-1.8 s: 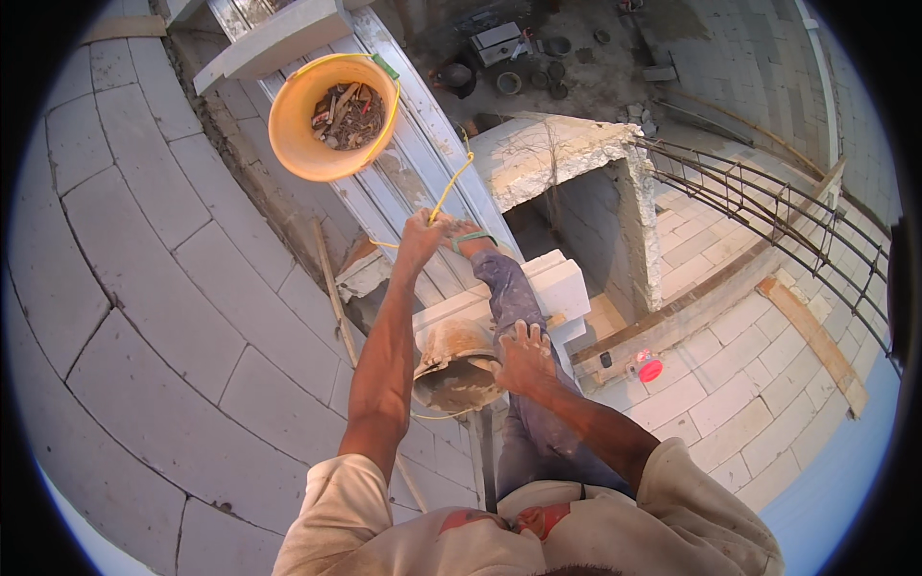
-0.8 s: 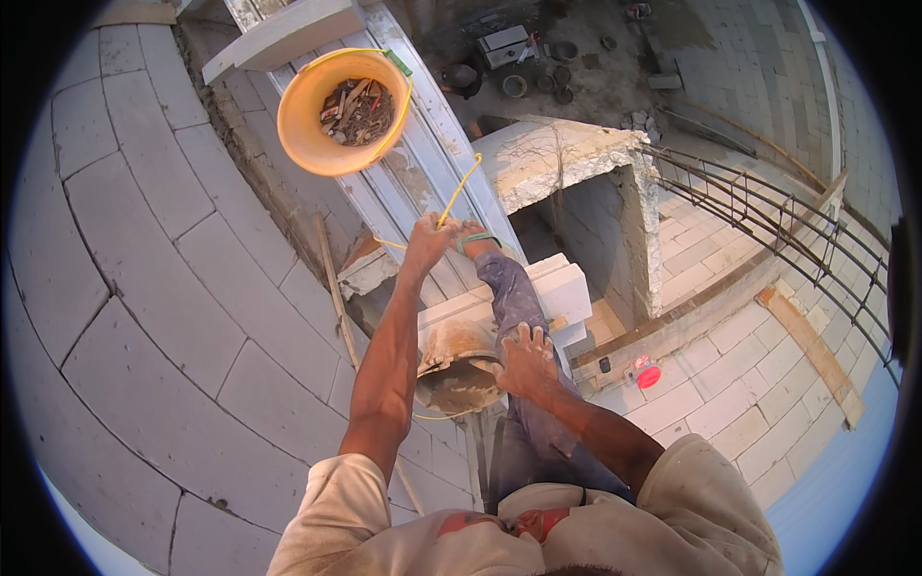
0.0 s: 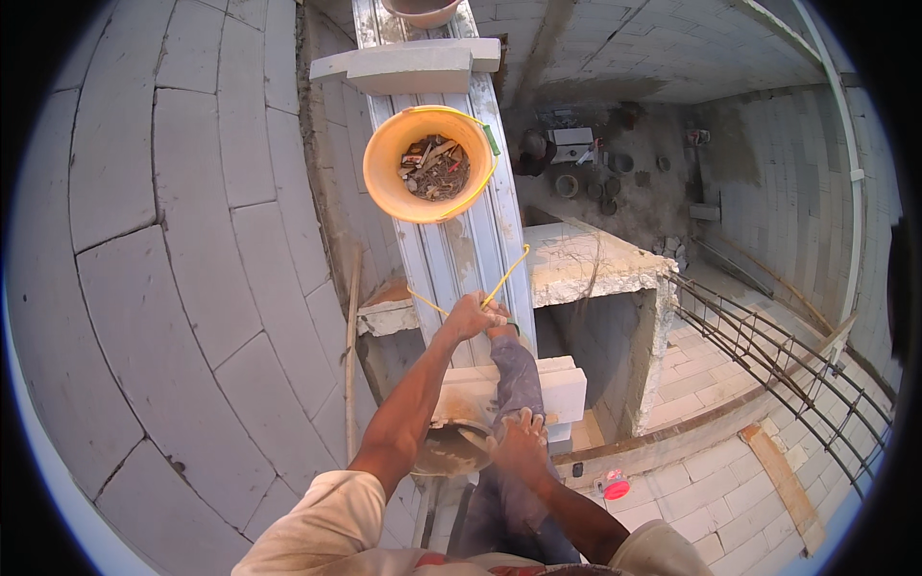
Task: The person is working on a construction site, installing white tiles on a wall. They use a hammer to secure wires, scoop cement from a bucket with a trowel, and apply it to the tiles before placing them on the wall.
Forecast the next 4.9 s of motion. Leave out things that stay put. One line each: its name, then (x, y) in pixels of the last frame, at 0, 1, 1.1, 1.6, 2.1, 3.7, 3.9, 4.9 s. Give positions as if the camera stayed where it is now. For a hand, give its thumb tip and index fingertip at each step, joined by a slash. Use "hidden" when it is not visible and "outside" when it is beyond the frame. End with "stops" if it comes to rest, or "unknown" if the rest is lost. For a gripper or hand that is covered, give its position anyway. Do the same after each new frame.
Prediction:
yellow rope with metal hook: (490, 297) (487, 301) (487, 300) (486, 290) (487, 287) (497, 279) stops
left hand: (500, 321)/(491, 309) (497, 325)/(489, 312) (497, 325)/(489, 312) (497, 314)/(485, 300) (496, 305)/(486, 297) (514, 301)/(495, 293) stops

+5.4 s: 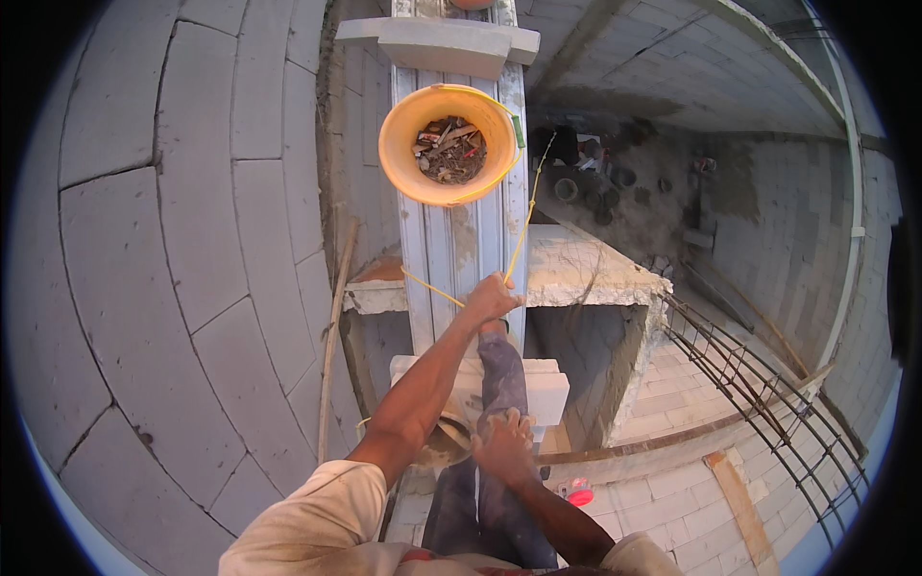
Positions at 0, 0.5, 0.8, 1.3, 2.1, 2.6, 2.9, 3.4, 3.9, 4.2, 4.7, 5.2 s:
yellow rope with metal hook: (509, 274) (511, 274) (509, 273) (510, 293) (504, 269) (506, 308) (506, 307) (503, 403) (502, 403) (466, 409) (490, 427) (441, 394)
left hand: (522, 303)/(507, 289) (522, 306)/(505, 290) (521, 300)/(505, 288) (518, 318)/(505, 310) (515, 301)/(501, 286) (514, 334)/(501, 322) (517, 338)/(498, 326) (508, 443)/(483, 431) (448, 400)/(466, 412) (503, 298)/(510, 319) (476, 536)/(463, 530) (494, 268)/(502, 311)
right hand: (478, 438)/(495, 422) (477, 437)/(494, 418) (476, 437)/(495, 418) (476, 437)/(494, 417) (474, 439)/(492, 418) (474, 439)/(493, 420) (475, 435)/(494, 421) (541, 310)/(522, 319) (514, 338)/(498, 345) (455, 463)/(445, 467) (534, 300)/(506, 304) (425, 458)/(418, 449)

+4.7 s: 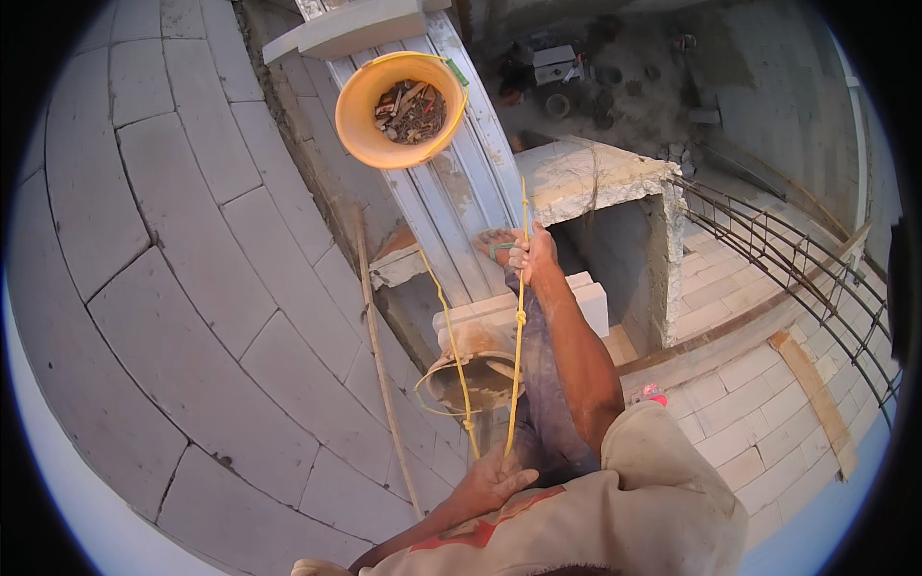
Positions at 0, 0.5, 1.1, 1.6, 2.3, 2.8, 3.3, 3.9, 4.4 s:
yellow rope with metal hook: (519, 353) (458, 334) (482, 331) (569, 291) (518, 360) (574, 280) (584, 260) (655, 386) outside
white cut concrete block: hidden hidden hidden hidden (513, 106) (520, 155) (486, 130) (499, 130) outside
left hand: (526, 462)/(517, 459) (476, 203)/(503, 240) (535, 239)/(521, 241) (589, 356)/(567, 342) (575, 199)/(551, 214) (620, 376)/(577, 349) (591, 367)/(555, 349) (533, 338)/(515, 332) (521, 426)/(507, 413)
right hand: (531, 219)/(507, 232) (450, 396)/(444, 390) (458, 429)/(453, 418) (577, 210)/(541, 221) (590, 406)/(550, 428) (534, 155)/(530, 156) (592, 96)/(577, 98) unknown

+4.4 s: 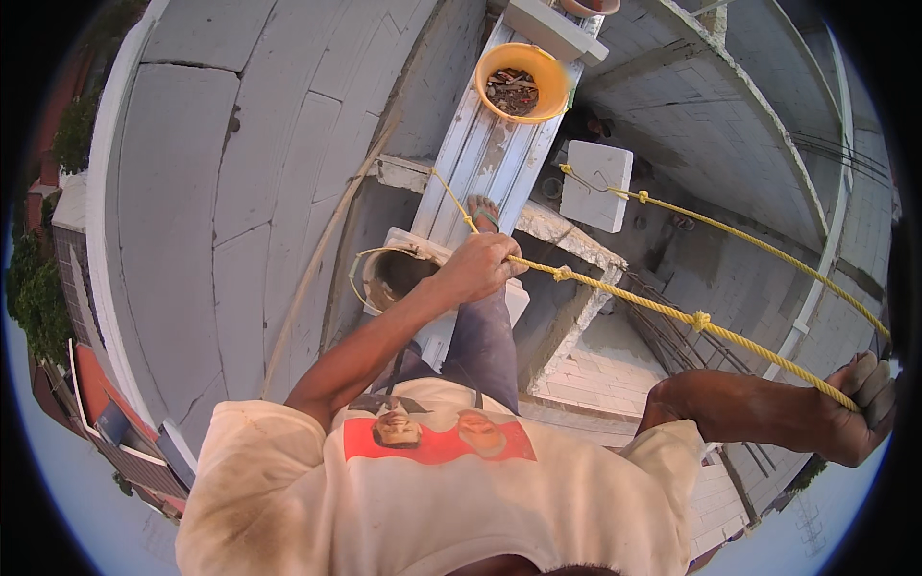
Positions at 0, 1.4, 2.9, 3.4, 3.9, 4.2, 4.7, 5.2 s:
yellow rope with metal hook: (663, 308) (534, 116) (488, 128) (482, 129) (478, 115) stops
white cut concrete block: (596, 186) (483, 130) (479, 152) (479, 152) (479, 155) (481, 163) (474, 161) (495, 171)
left hand: (524, 267)/(512, 258) (510, 152)/(504, 156) (474, 169)/(466, 165) (480, 167)/(479, 166) (460, 153)/(453, 149) (456, 160)/(439, 163) (466, 165)/(452, 163) (490, 177)/(486, 186)

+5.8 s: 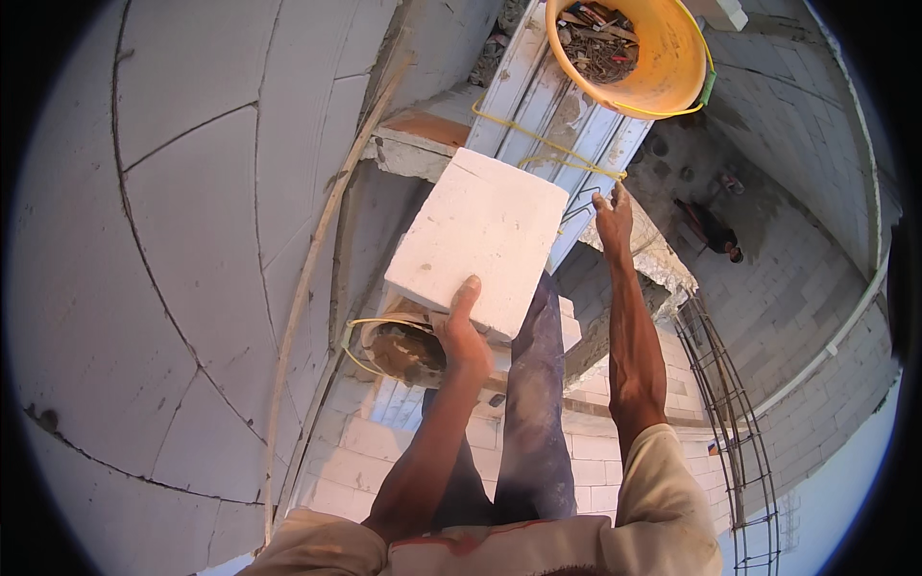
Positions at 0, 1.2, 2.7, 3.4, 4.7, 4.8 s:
yellow rope with metal hook: (562, 150) hidden hidden (527, 241) stops
white cut concrete block: (478, 242) (380, 511) (406, 500) (337, 488) (411, 363) (423, 354)
left hand: (473, 284)/(465, 269) (356, 512)/(370, 475) (415, 506)/(406, 500) (352, 503)/(330, 490) (371, 416)/(369, 403) (366, 402)/(364, 386)
right hand: (595, 193)/(612, 180) (376, 508)/(370, 463) (388, 458)/(380, 439) (474, 454)/(479, 443) (424, 384)/(427, 364) (433, 374)/(436, 355)

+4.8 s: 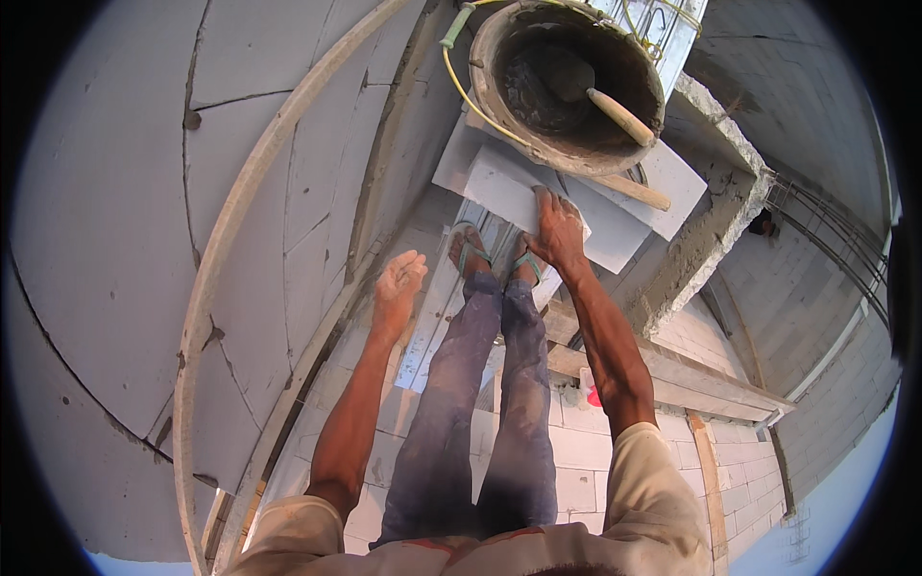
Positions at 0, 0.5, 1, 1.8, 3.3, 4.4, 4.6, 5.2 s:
cement-crusted mortar bucket: (566, 86) (580, 81) (628, 115) (653, 142) (574, 103) stops
wooden-handled trowel: (594, 95) (606, 96) (607, 105) (646, 138) (577, 217) hidden hidden (580, 78)
left hand: (419, 266)/(413, 252) (510, 92)/(496, 71) (572, 90)/(577, 56) (615, 122)/(623, 91) (456, 364)/(437, 342) (451, 389)/(431, 371) (441, 382)/(422, 361) (447, 380)/(437, 346)
right hand: (527, 235)/(540, 187) (602, 108)/(606, 89) (607, 135)/(610, 136) (634, 165)/(634, 161) (594, 264)/(594, 273) (529, 370)/(523, 374) (523, 357)/(520, 357) (489, 328)/(493, 345)

